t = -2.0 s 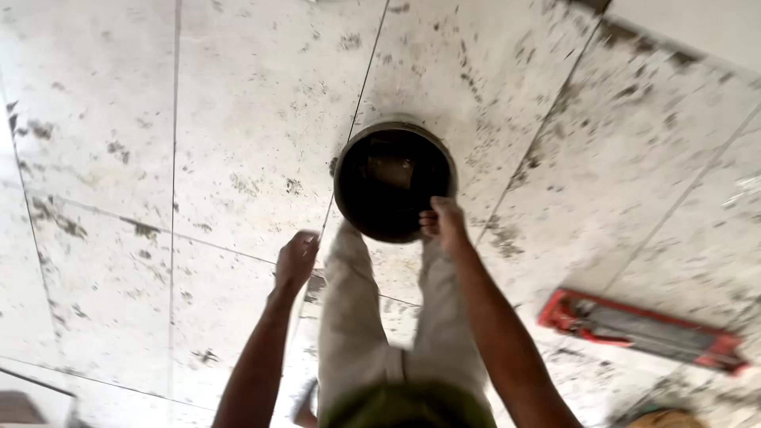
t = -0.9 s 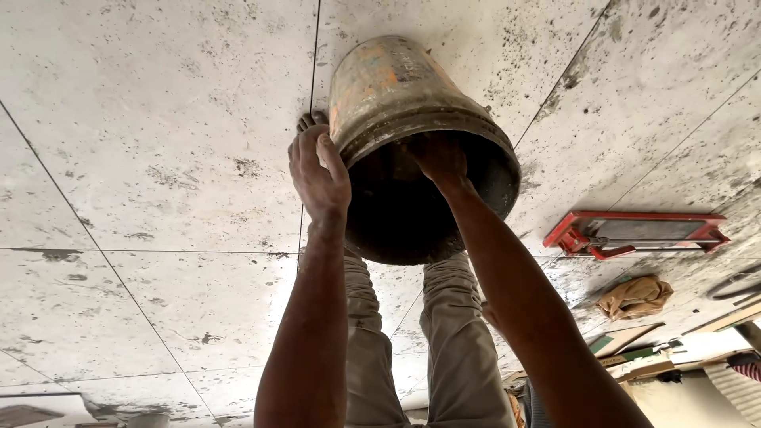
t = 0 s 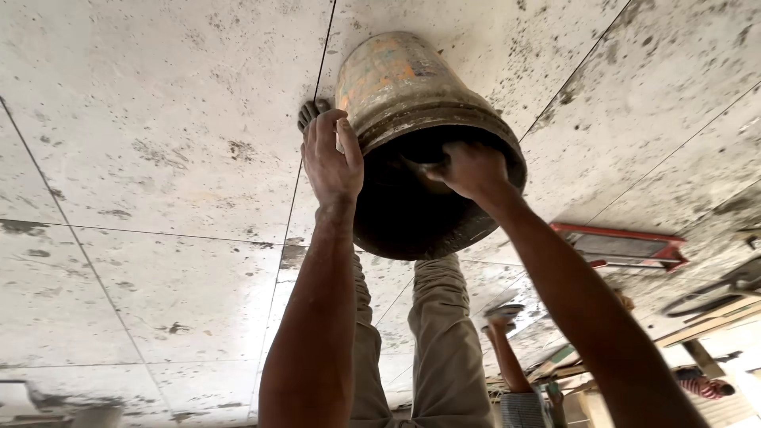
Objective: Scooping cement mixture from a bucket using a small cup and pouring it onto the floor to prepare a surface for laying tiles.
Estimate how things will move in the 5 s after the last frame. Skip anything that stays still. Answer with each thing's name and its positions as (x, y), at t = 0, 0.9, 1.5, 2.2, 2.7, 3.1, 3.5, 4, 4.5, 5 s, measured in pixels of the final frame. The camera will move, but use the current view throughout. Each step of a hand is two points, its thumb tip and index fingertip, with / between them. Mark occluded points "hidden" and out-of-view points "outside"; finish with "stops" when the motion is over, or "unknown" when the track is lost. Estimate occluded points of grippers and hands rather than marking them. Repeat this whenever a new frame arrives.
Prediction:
small cement-coated cup: (410, 181) (428, 221) (403, 186) (408, 180) (439, 175) (444, 225) (506, 257) (758, 144) outside outside
large cement-stained plastic bucket: (426, 149) (423, 154) (423, 172) (420, 173) (425, 167) (423, 174) (404, 181) (391, 176) stops
left hand: (342, 120)/(341, 113) (344, 120)/(346, 115) (336, 146)/(338, 140) (336, 148)/(340, 140) (337, 139)/(341, 135) (341, 142)/(342, 138) (394, 148)/(359, 120) (402, 163)/(356, 133) (405, 174)/(364, 142) (563, 128)/(516, 72)
right hand: (427, 172)/(454, 160) (426, 204)/(451, 202) (403, 181)/(425, 159) (415, 179)/(427, 165) (444, 214)/(455, 202) (455, 268)/(466, 257) (539, 315)/(555, 301) outside outside outside

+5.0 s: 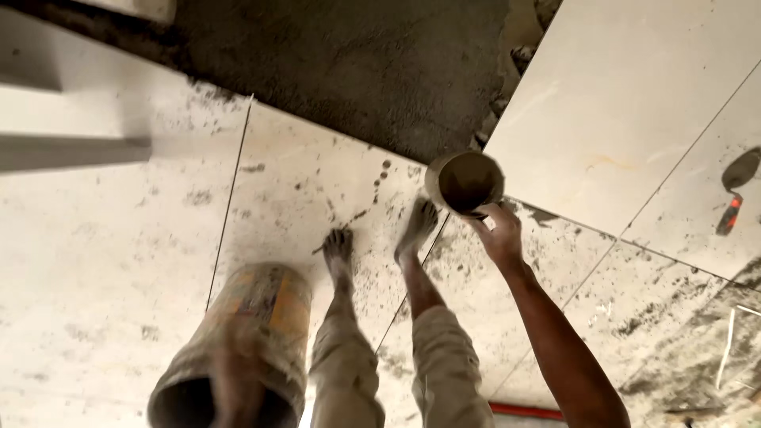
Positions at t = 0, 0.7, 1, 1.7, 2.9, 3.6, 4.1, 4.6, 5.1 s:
small cement-coated cup: (465, 182) (476, 153) (469, 155) (481, 143) (526, 116) (481, 198) (491, 192) (475, 196) (504, 134)
left hand: (278, 367)/(262, 325) (488, 251)/(482, 237) (479, 246)/(474, 236) (470, 243)/(467, 233) (456, 235)/(454, 229) (451, 246)/(446, 238) (441, 244)/(438, 237) (445, 242)/(441, 235) (452, 237)/(447, 231)
right hand: (467, 214)/(476, 205) (485, 189)/(488, 173) (480, 186)/(483, 170) (489, 171)/(498, 160) (522, 146)/(536, 144) (475, 214)/(491, 211) (481, 216)/(495, 216) (469, 211)/(482, 213) (499, 125)/(524, 137)

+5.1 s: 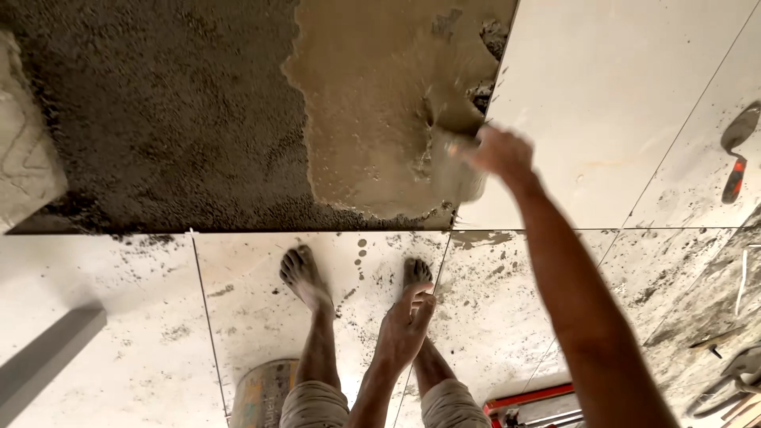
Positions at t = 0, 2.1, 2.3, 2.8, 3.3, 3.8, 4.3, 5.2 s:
small cement-coated cup: (459, 157) outside outside (414, 65) outside (415, 101) (423, 310) outside
left hand: (431, 298)/(427, 285) (410, 251)/(404, 233) (423, 221)/(412, 203) (419, 205)/(412, 192) (417, 219)/(411, 208) (401, 267)/(399, 261) (389, 345)/(389, 330) outside
right hand: (449, 151)/(483, 151) outside outside (397, 38)/(440, 40) outside (394, 141)/(421, 148) (420, 345)/(441, 331) outside

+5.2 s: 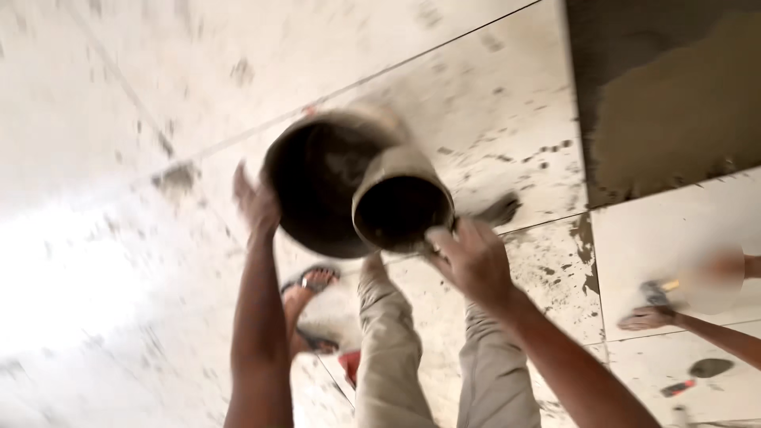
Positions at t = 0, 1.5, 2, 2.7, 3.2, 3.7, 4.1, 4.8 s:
small cement-coated cup: (402, 204) (439, 148) (367, 137) (418, 209) (620, 208) (651, 196) (620, 193) (634, 150)
large cement-stained plastic bucket: (333, 181) (358, 134) (375, 132) (343, 155) (334, 196) stops
left hand: (263, 170)/(240, 163) (298, 133)/(296, 122) (297, 127)/(298, 117) (263, 144)/(263, 138) (424, 241)/(418, 221) (612, 253)/(604, 243) (649, 220)/(631, 221) (685, 176)/(665, 194)
right hand: (418, 254)/(434, 236) (422, 143)/(438, 127) (368, 175)/(378, 161) (430, 262)/(444, 247) (604, 256)/(629, 247) (638, 232)/(658, 225) (623, 225)/(638, 215) (627, 183)/(648, 175)

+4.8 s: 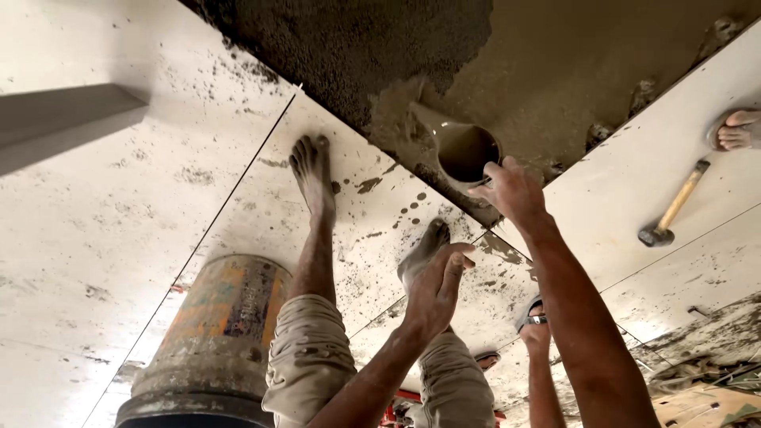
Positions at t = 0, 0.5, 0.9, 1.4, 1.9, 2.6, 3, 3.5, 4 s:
small cement-coated cup: (466, 156) (563, 82) outside (452, 86) outside (541, 53) (496, 82) (583, 88) (413, 153)
left hand: (457, 255)/(471, 248) (447, 239)/(459, 238) (431, 223)/(444, 224) (458, 200)/(471, 203) (456, 196)/(467, 204) (442, 192)/(453, 195) (453, 191)/(463, 195) (452, 190)/(462, 196) (463, 178)/(475, 185)
right hand: (473, 194)/(491, 174) (555, 80)/(586, 82) (598, 32)/(617, 39) (448, 89)/(474, 91) outside (529, 60)/(549, 72) (489, 63)/(513, 73) (547, 116)/(571, 127) (402, 163)/(426, 157)

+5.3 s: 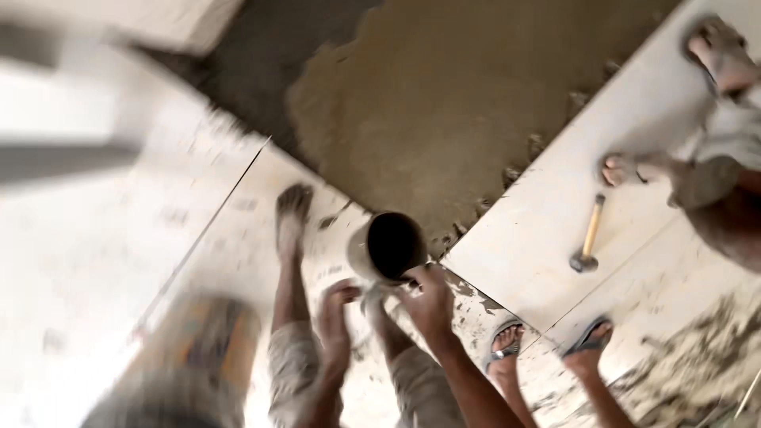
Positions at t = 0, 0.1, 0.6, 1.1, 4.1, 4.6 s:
small cement-coated cup: (388, 247) (336, 277) (65, 380) (191, 244) (468, 95) outside
left hand: (335, 296)/(348, 284) (273, 347)/(277, 334) (27, 416)/(30, 403) (4, 383)/(23, 359) unknown
right hand: (386, 284)/(402, 270) (350, 319)/(364, 298) (95, 390)/(116, 361) (128, 252)/(158, 221) (478, 149)/(496, 138) (331, 283)/(337, 263)

